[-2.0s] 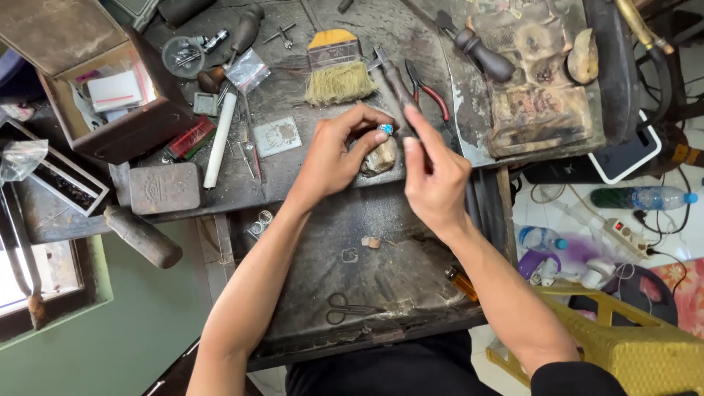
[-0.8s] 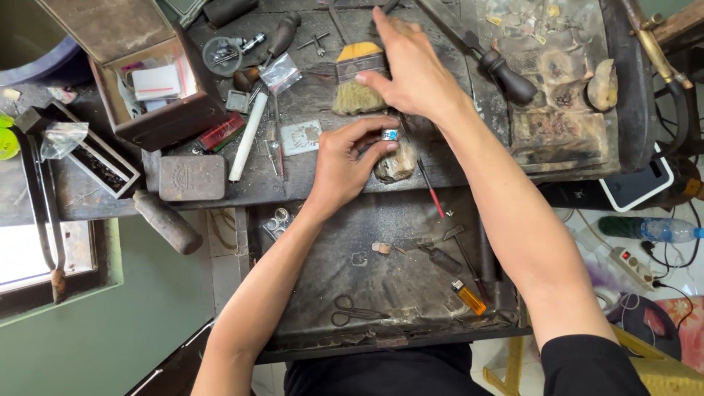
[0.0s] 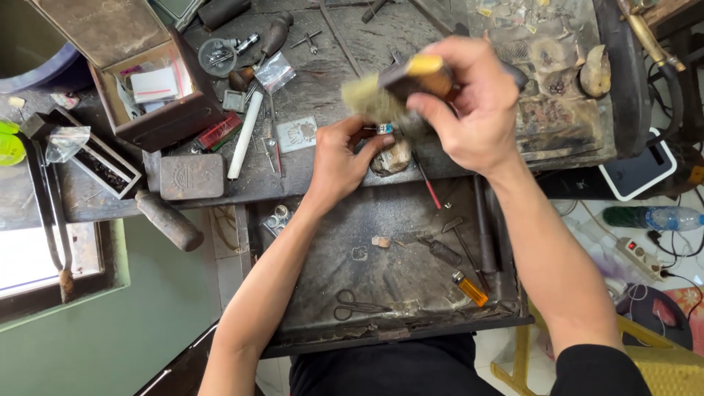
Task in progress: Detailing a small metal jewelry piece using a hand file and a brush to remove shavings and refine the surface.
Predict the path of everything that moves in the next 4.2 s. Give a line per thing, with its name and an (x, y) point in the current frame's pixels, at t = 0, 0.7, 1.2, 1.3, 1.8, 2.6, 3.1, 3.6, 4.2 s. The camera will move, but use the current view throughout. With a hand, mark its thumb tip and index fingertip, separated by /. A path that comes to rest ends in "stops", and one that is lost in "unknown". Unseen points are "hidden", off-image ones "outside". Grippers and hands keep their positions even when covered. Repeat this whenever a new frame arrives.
silver ring with blue stone: (384, 129) (361, 123) (363, 126) (374, 132) (397, 148) (395, 147) (402, 160) (410, 160) (409, 166)
wide brush with yellow handle: (401, 84) (435, 102) (409, 116) (432, 107) (459, 56) stops
thin hand file with red handle: (425, 178) (425, 178) (425, 178) (425, 178) (425, 178) (445, 162) (442, 170) (424, 179) (419, 179)
left hand: (392, 137)/(383, 128) (361, 128)/(354, 131) (363, 132)/(363, 126) (371, 139)/(374, 128) (401, 154)/(397, 135) (402, 153)/(397, 138) (409, 163)/(404, 150) (415, 164)/(400, 162) (411, 169)/(401, 142)
right hand: (411, 94)/(432, 55) (444, 112)/(469, 83) (412, 118)/(423, 92) (438, 114)/(466, 78) (457, 84)/(497, 22) (443, 183)/(437, 171) (439, 201)/(431, 184) (425, 217)/(426, 188) (423, 208)/(419, 184)

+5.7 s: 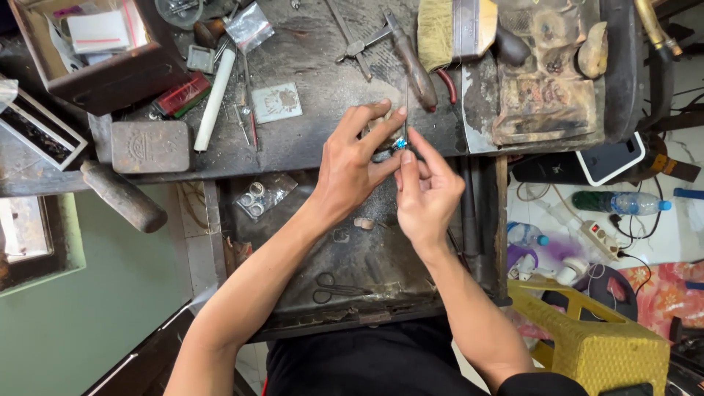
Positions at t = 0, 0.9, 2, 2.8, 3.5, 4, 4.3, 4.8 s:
thin hand file with red handle: (406, 126) (405, 158) (405, 157) (393, 156) (408, 139) (406, 161) (407, 144) (408, 157)
left hand: (402, 149)/(404, 115) (397, 148)/(389, 104) (401, 149)/(387, 102) (402, 147)/(387, 102) (403, 145)/(394, 117) stops
right hand: (406, 156)/(407, 130) (403, 196)/(405, 170) (407, 189)/(406, 165) (400, 194)/(395, 173) (411, 169)/(411, 142) (403, 195)/(406, 168) (409, 176)/(408, 150) (410, 191)/(412, 165)

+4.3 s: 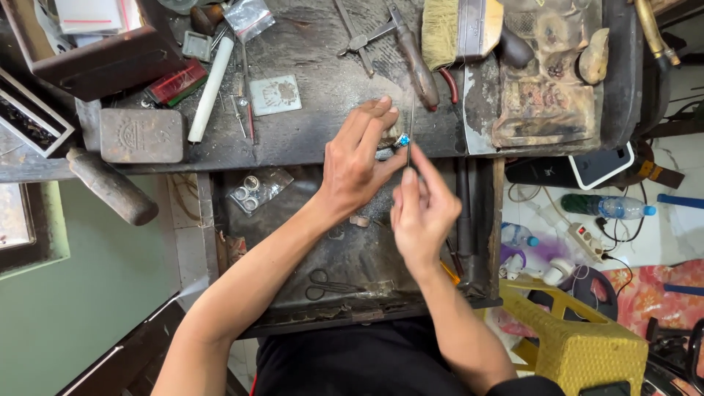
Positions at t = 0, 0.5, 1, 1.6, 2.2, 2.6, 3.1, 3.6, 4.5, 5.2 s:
thin hand file with red handle: (410, 143) (410, 156) (410, 128) (412, 153) (408, 131) (410, 127) (405, 132) (411, 154) (413, 130) (412, 127)
right hand: (410, 175)/(409, 149) (410, 190)/(413, 164) (415, 157)/(412, 132) (415, 181)/(412, 157) (417, 157)/(411, 134) (417, 155)/(411, 132) (417, 161)/(411, 138) (411, 187)/(413, 160) (409, 164)/(415, 137) (414, 159)/(414, 133)

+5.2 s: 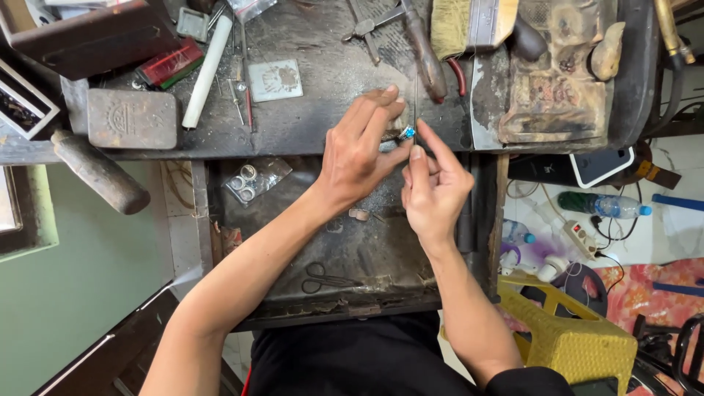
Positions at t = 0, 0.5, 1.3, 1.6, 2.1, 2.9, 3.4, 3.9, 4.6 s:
thin hand file with red handle: (416, 119) (413, 147) (415, 147) (415, 145) (414, 138) (411, 123) (410, 148) (417, 123) (417, 117)
right hand: (416, 152)/(418, 125) (417, 179)/(415, 154) (419, 178)/(418, 154) (421, 174)/(417, 151) (422, 162)/(413, 142) (417, 154)/(415, 129) (409, 182)/(412, 154) (410, 158)/(418, 130) (416, 149)/(418, 122)

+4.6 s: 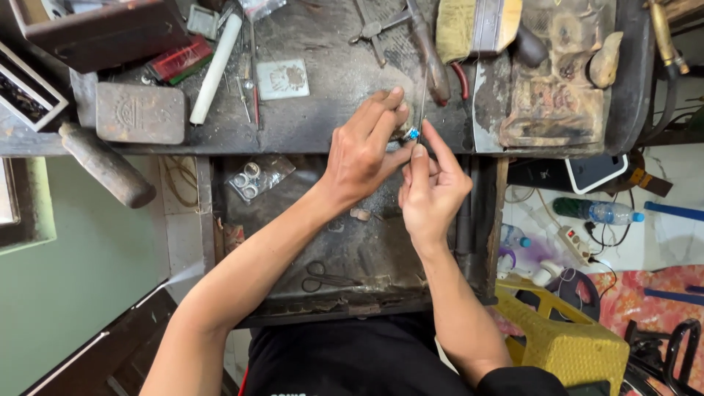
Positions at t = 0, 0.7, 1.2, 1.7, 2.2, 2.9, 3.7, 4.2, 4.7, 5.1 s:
thin hand file with red handle: (421, 119) (419, 129) (414, 147) (418, 133) (416, 122) (415, 119) (412, 118) (433, 114) (416, 148) (414, 151)
right hand: (420, 150)/(422, 123) (413, 157)/(422, 131) (406, 182)/(413, 157) (417, 166)/(419, 140) (418, 154)/(419, 129) (417, 149)/(418, 125) (418, 149)/(415, 125) (439, 148)/(435, 119) (411, 183)/(415, 155) (407, 188)/(413, 162)

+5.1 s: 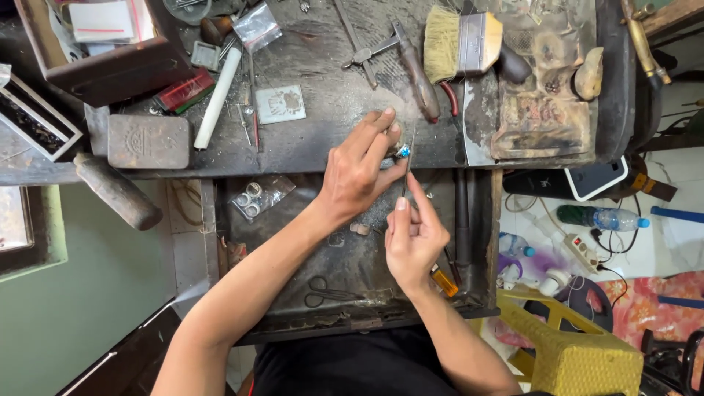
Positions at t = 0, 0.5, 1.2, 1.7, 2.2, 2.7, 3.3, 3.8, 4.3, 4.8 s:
thin hand file with red handle: (408, 167) (412, 140) (409, 146) (410, 133) (411, 143) (408, 166) (408, 136) (423, 139) (408, 177) (411, 170)
left hand: (405, 154)/(395, 135) (407, 155)/(397, 134) (409, 155)/(396, 135) (408, 151)/(396, 133) (406, 153)/(396, 133) (404, 154)/(395, 136) (406, 155)/(397, 136) (408, 153)/(395, 136) (403, 156)/(401, 153) (401, 156)/(401, 154)
right hand: (403, 203)/(408, 177) (412, 171)/(412, 145) (412, 175)/(408, 150) (418, 160)/(413, 137) (410, 178)/(413, 150) (407, 199)/(410, 173) (411, 167)/(410, 141) (426, 170)/(425, 144) (408, 209)/(408, 183) (414, 202)/(411, 176)

